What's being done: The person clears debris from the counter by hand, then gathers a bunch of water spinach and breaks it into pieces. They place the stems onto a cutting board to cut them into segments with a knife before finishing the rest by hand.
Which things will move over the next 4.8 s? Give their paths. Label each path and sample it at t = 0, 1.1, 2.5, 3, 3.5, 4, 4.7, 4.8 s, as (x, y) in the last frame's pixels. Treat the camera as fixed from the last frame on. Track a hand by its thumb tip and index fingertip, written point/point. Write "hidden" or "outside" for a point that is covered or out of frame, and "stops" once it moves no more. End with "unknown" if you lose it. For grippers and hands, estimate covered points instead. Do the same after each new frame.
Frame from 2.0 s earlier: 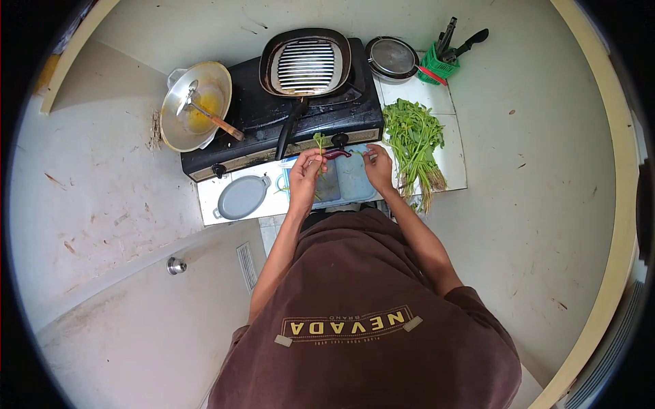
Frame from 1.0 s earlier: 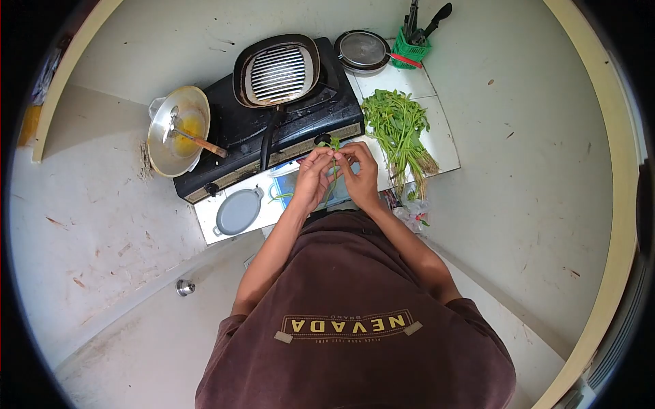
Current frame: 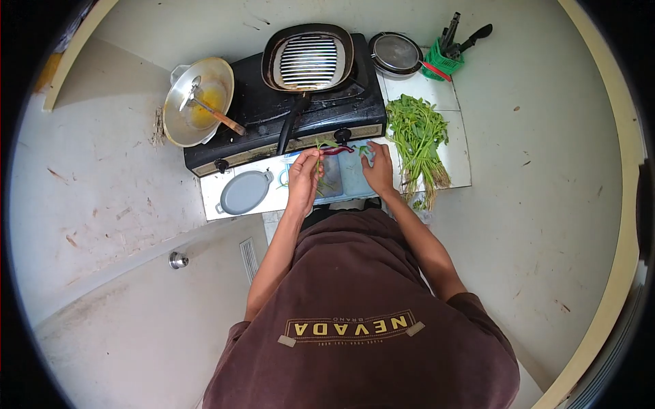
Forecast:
water spinach stalk: (318, 170) (320, 157) (306, 183) (305, 180) (318, 181) (303, 176) stops
left hand: (316, 155)/(320, 152) (348, 165)/(350, 158) (268, 187)/(269, 185) (277, 186)/(278, 184) (294, 181)/(297, 175) (349, 180)/(354, 177) (416, 158)/(417, 153) (417, 157)/(418, 153)
right hand: (364, 157)/(368, 143) (357, 166)/(362, 161) (331, 186)/(327, 183) (337, 185)/(335, 182) (343, 192)/(346, 187) (370, 221)/(373, 217) (407, 171)/(413, 165) (406, 168)/(412, 163)

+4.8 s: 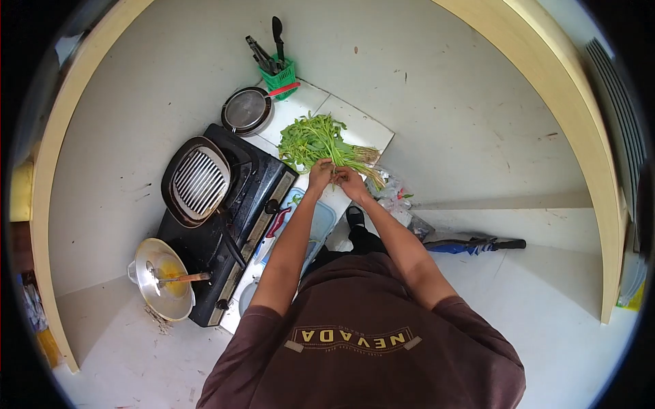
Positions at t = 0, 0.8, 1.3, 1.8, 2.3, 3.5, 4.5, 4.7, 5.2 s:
water spinach stalk: (333, 164) (314, 168) (300, 195) (267, 243) (256, 263) (260, 261) (251, 268) (252, 266) (257, 261)
left hand: (333, 164)/(331, 159) (311, 161)/(315, 156) (299, 192)/(301, 191) (253, 236)/(253, 229) (244, 261)/(249, 253) (248, 254)/(248, 252) (239, 257)/(245, 250) (243, 257)/(244, 250) (257, 261)/(256, 257)
right hand: (335, 179)/(335, 170) (338, 191)/(334, 185) (309, 189)/(308, 187) (312, 207)/(312, 204) (294, 221)/(289, 214) (253, 253)/(250, 249) (311, 210)/(311, 206) (305, 215)/(306, 209) (255, 251)/(253, 250)

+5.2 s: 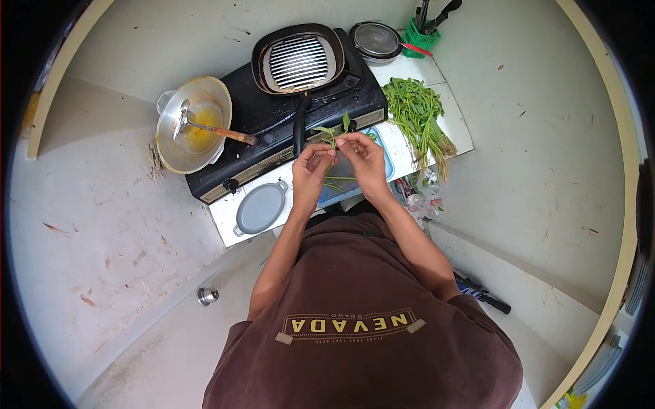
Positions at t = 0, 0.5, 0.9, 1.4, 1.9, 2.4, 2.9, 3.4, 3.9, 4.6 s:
water spinach stalk: (333, 153) (332, 163) (334, 160) (327, 159) (332, 149) (313, 173) (304, 178) (318, 170) (325, 197) (325, 174)
left hand: (333, 154)/(332, 149) (325, 147)/(328, 145) (322, 139)/(324, 136) (321, 141)/(323, 136) (333, 150)/(333, 146) (333, 169)/(332, 165) (344, 188)/(344, 184) (323, 158)/(323, 156) (284, 198)/(284, 197) (291, 180)/(289, 183)
right hand: (340, 142)/(337, 141) (339, 153)/(339, 152) (354, 156)/(354, 155) (380, 150)/(379, 146) (355, 149)/(352, 137) (344, 170)/(345, 165) (351, 191)/(355, 184) (381, 141)/(380, 141) (355, 183)/(350, 181) (360, 173)/(359, 170)

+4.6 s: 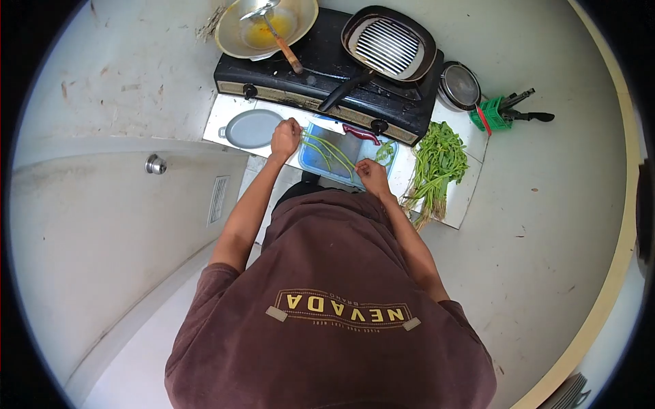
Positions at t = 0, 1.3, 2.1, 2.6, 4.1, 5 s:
water spinach stalk: hidden hidden (438, 185) (448, 186) (414, 170) (349, 161)
left hand: (299, 126)/(296, 129) (416, 183)/(424, 179) (441, 180)/(445, 176) (452, 182)/(459, 175) (417, 165)/(417, 165) (354, 145)/(358, 143)
right hand: (357, 168)/(358, 165) (398, 209)/(398, 206) (424, 194)/(429, 190) (440, 190)/(434, 184) (420, 172)/(422, 174) (389, 159)/(391, 157)

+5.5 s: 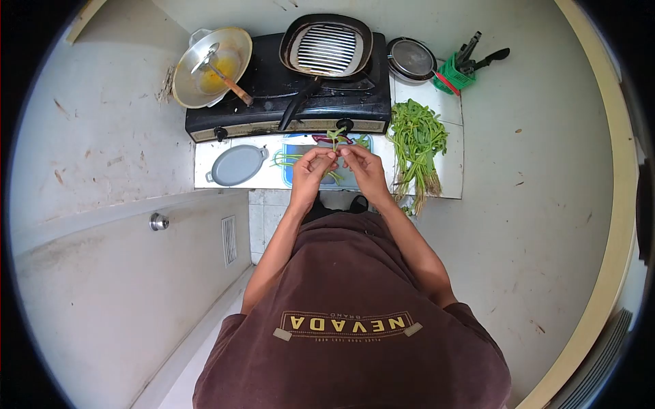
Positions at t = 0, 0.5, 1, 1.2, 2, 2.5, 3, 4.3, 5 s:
water spinach stalk: (335, 155) (343, 161) (318, 158) (316, 158) (328, 174) (333, 177) (312, 159) (316, 158) (305, 166)
left hand: (331, 155)/(335, 152) (339, 151)/(342, 149) (317, 145)/(322, 142) (315, 146)/(320, 144) (330, 145)/(333, 143) (333, 147)/(336, 147) (317, 140)/(320, 140) (331, 158)/(331, 155) (271, 162)/(277, 161)
right hand: (342, 154)/(338, 152) (350, 154)/(354, 151) (362, 162)/(365, 161) (365, 155)/(366, 154) (344, 146)/(345, 137) (341, 157)/(344, 154) (362, 153)/(362, 147) (351, 158)/(352, 154) (322, 178)/(321, 173)

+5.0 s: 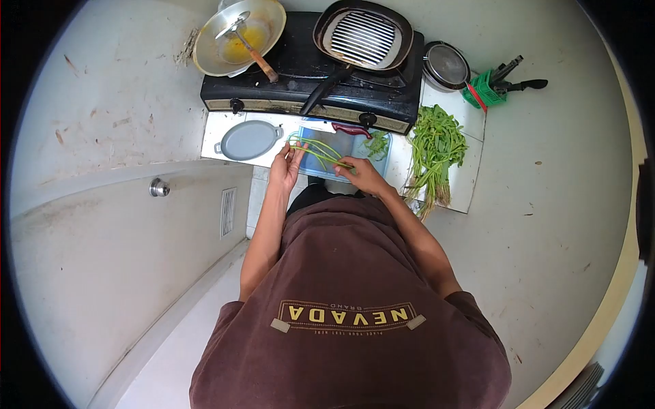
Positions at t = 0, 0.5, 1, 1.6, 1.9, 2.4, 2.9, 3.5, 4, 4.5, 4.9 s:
water spinach stalk: (320, 154) (327, 146) (328, 147) (342, 155) hidden hidden hidden hidden hidden hidden hidden
water spinach stalk: hidden hidden hidden hidden hidden hidden (449, 172) (470, 170) (458, 153) (437, 154) (438, 170)
left hand: (286, 144)/(292, 144) (307, 136)/(300, 136) (304, 141)/(302, 139) (329, 146)/(329, 145) (364, 160)/(367, 159) (411, 175)/(425, 167) (411, 175)/(427, 166) (459, 176)/(460, 173) (467, 145)/(474, 148) (449, 141)/(453, 143) (424, 173)/(429, 173)
right hand: (336, 170)/(336, 164) (349, 162)/(349, 157) (349, 166)/(349, 161) (363, 179)/(369, 172) (394, 189)/(398, 186) (421, 180)/(426, 184) (433, 183)/(435, 186) (440, 196)/(443, 197) (420, 189)/(423, 186) (424, 194)/(428, 188) (448, 172)/(447, 162)

